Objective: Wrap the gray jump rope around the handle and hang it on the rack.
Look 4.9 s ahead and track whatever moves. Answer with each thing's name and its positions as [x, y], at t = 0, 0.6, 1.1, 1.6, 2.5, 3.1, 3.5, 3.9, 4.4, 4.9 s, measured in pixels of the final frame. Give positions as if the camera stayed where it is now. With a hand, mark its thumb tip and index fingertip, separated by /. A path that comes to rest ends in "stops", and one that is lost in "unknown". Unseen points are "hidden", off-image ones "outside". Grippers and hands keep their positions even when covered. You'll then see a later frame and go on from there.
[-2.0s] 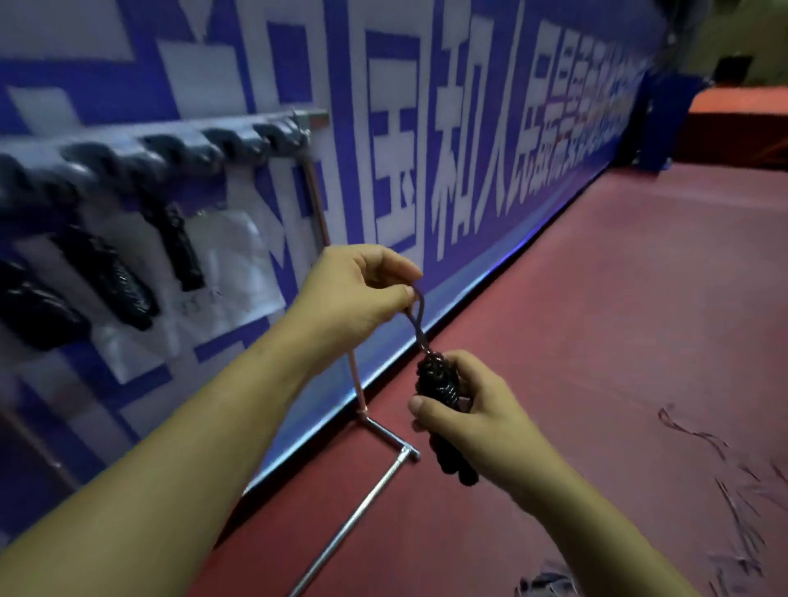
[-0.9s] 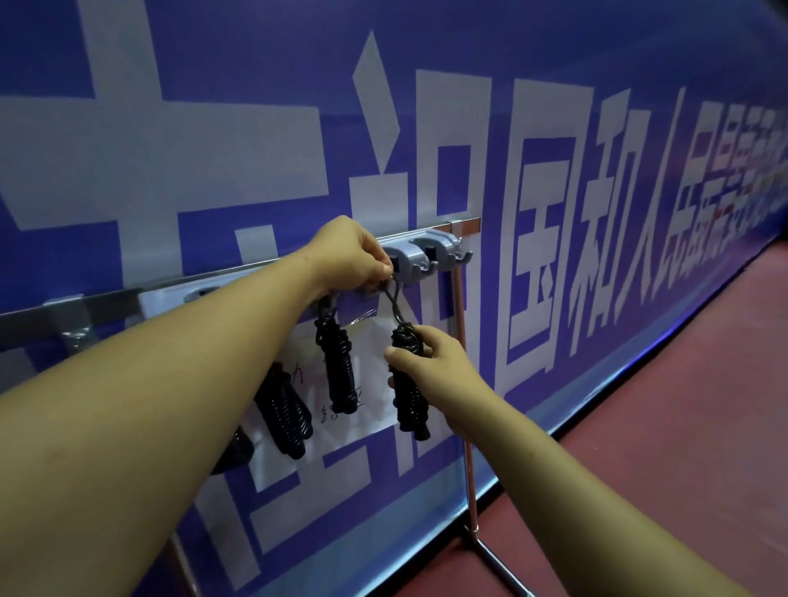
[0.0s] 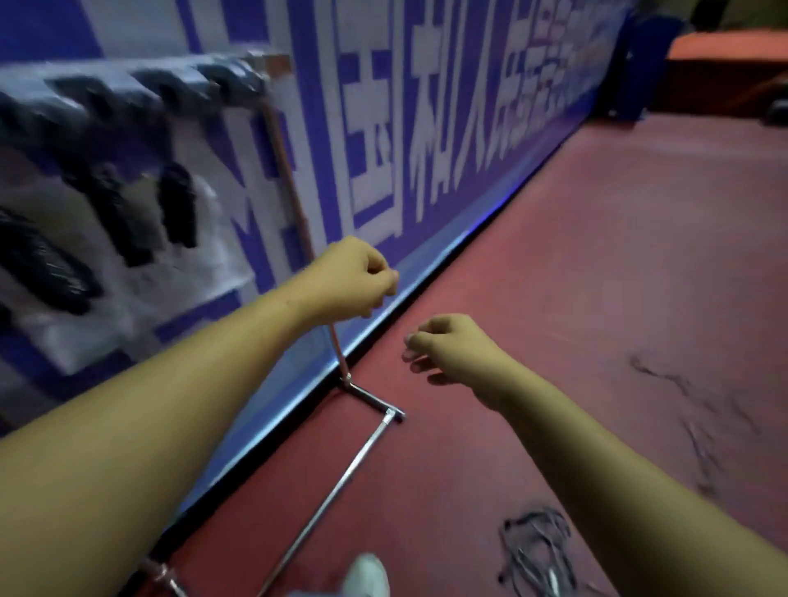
gray jump rope with black handles: [537, 554] [537, 554] [554, 534] [549, 535] [537, 484] [571, 435] [599, 465] [591, 469] [587, 477] [583, 465]
left hand: [396, 286]/[393, 306] [520, 541]/[516, 551] [522, 543]/[534, 540] [527, 557]/[526, 534] [530, 499]/[537, 494] [575, 468]/[592, 438] [566, 489]/[581, 478] [519, 449]/[547, 452] [550, 457]/[560, 429] [547, 423]/[557, 435]
right hand: [417, 354]/[413, 358] [564, 577]/[564, 583] [523, 557]/[534, 551] [558, 533]/[555, 547] [576, 517]/[591, 529] [555, 424]/[547, 436] [585, 444]/[582, 455] [618, 442]/[576, 462] [567, 489]/[570, 487] [556, 477]/[578, 479]

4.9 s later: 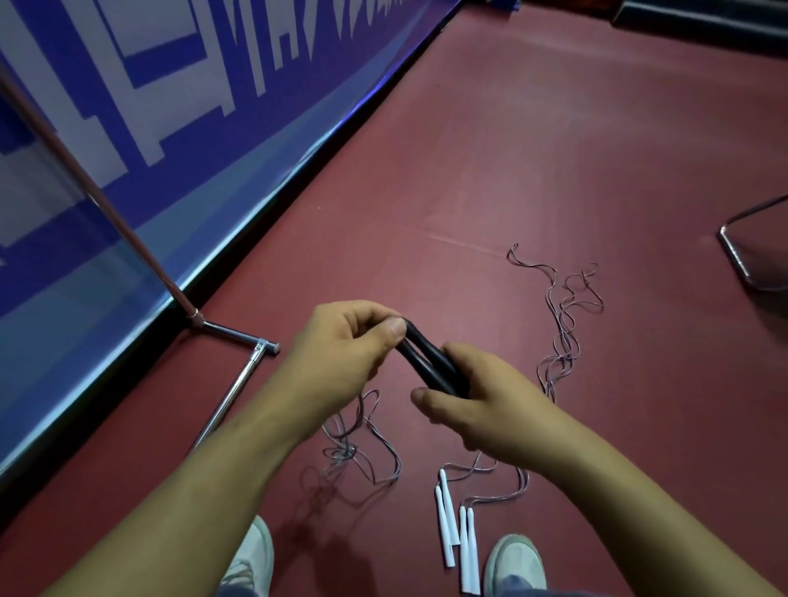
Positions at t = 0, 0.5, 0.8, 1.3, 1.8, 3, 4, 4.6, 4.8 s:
gray jump rope with black handles: [441, 369] [453, 334] [477, 320] [479, 328] [512, 313] [478, 323] [492, 301] [474, 299] [475, 299]
left hand: [397, 322]/[409, 335] [380, 301]/[403, 315] [429, 349]/[459, 344] [477, 395]/[468, 329] [475, 384]/[481, 339] [443, 390]/[422, 414] [472, 378]/[449, 385] [448, 374]/[423, 385] [443, 369]/[428, 378]
right hand: [409, 392]/[436, 387] [436, 353]/[421, 356] [452, 331]/[453, 338] [474, 285]/[451, 305] [500, 265]/[503, 299] [448, 314]/[461, 334] [463, 286]/[470, 308] [437, 283]/[450, 306] [443, 285]/[449, 304]

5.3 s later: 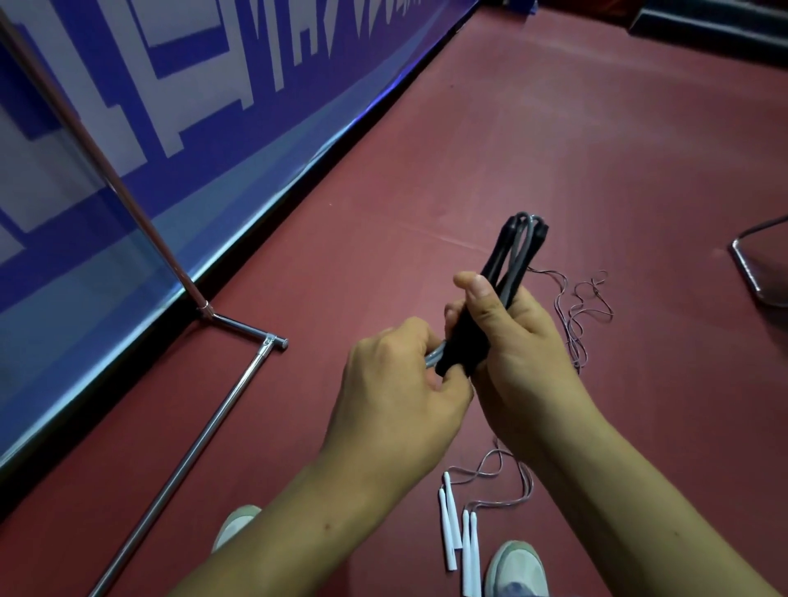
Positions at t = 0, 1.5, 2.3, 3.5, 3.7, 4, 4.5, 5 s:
gray jump rope with black handles: [495, 293] [486, 310] [465, 307] [510, 343] [512, 351] [515, 348] [502, 366] [498, 360]
left hand: [456, 364]/[436, 369] [468, 364]/[438, 366] [457, 353]/[440, 382] [445, 393]/[434, 408] [441, 389]/[442, 388] [497, 452]/[444, 382] [476, 438]/[415, 409] [468, 446]/[429, 417]
right hand: [466, 280]/[458, 288] [464, 295]/[434, 317] [448, 314]/[423, 302] [466, 304]/[470, 339] [469, 308]/[481, 340] [481, 301]/[492, 336] [460, 318]/[473, 354] [453, 327]/[464, 363]

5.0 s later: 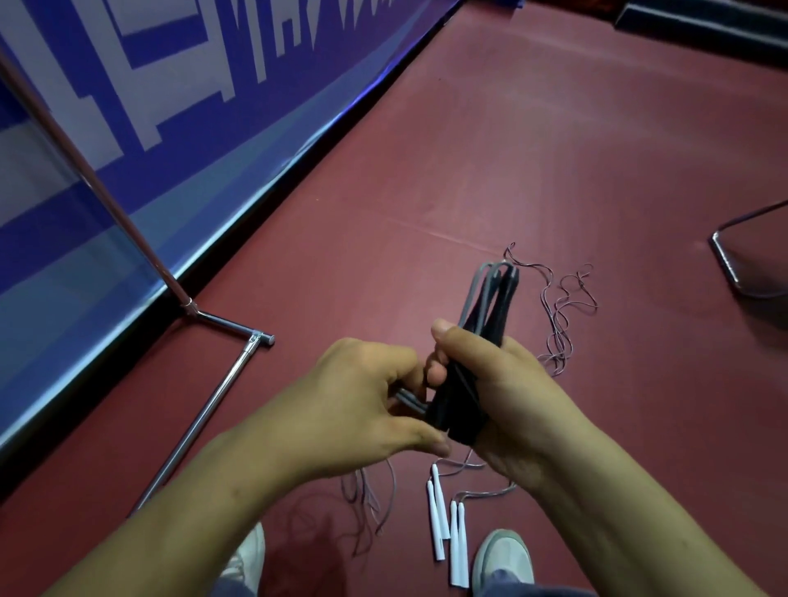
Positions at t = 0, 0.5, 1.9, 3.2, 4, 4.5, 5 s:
gray jump rope with black handles: [475, 352] [496, 320] [486, 307] [488, 346] [470, 379] [481, 345] [483, 344]
left hand: [446, 437]/[407, 410] [435, 385]/[437, 405] [487, 359]/[471, 338] [438, 395]/[434, 392] [424, 430]/[427, 443] [430, 376]/[416, 404] [417, 347]/[411, 364]
right hand: [431, 320]/[441, 355] [454, 304]/[453, 337] [486, 249]/[481, 289] [453, 296]/[449, 346] [413, 367]/[436, 407] [442, 327]/[449, 385] [437, 323]/[444, 363]

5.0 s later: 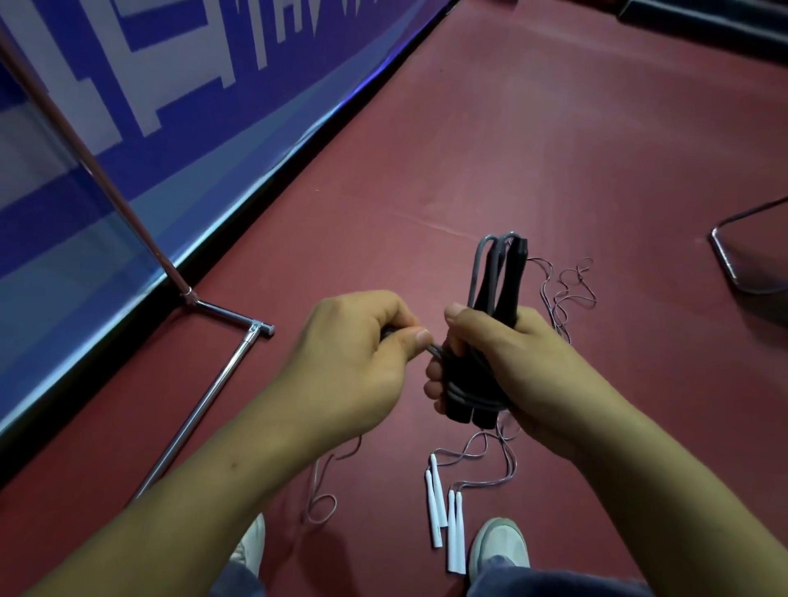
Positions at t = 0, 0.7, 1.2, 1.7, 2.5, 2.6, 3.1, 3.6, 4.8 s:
gray jump rope with black handles: [488, 330] [494, 329] [540, 305] [521, 311] [533, 338] [531, 339] [522, 327] [524, 312] [508, 299]
left hand: [421, 333]/[416, 349] [430, 330]/[425, 355] [485, 374]/[497, 359] [464, 336]/[467, 329] [501, 364]/[474, 354] [511, 365]/[466, 355] [479, 342]/[464, 354] [466, 321]/[463, 340] [457, 320]/[436, 338]
right hand: [441, 309]/[449, 348] [448, 305]/[455, 346] [513, 270]/[503, 298] [514, 271]/[505, 292] [501, 285]/[496, 314] [499, 287]/[490, 315] [492, 279]/[486, 299] [474, 288]/[485, 279] [483, 327]/[494, 281]

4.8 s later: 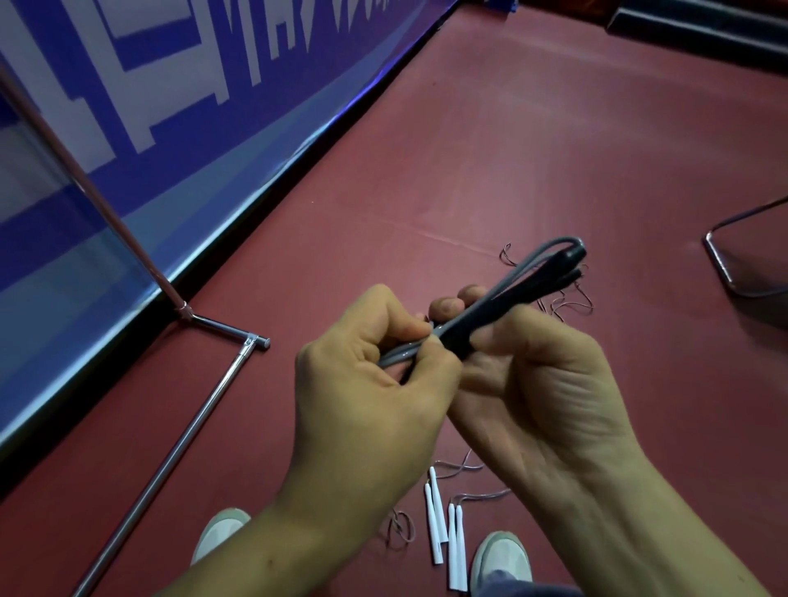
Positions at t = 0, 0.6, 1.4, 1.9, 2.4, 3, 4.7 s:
gray jump rope with black handles: [492, 313] [478, 316] [481, 325] [449, 363] [443, 366] [456, 330] hidden
left hand: [443, 335]/[422, 354] [439, 344]/[424, 350] [452, 392]/[432, 367] [402, 387]/[382, 395] [402, 392]/[382, 406] [438, 383]/[399, 379] unknown
right hand: [468, 342]/[479, 295] [435, 318]/[423, 286] [458, 338]/[432, 333] [425, 376]/[424, 364] [427, 376]/[436, 379] [435, 342]/[429, 334] unknown

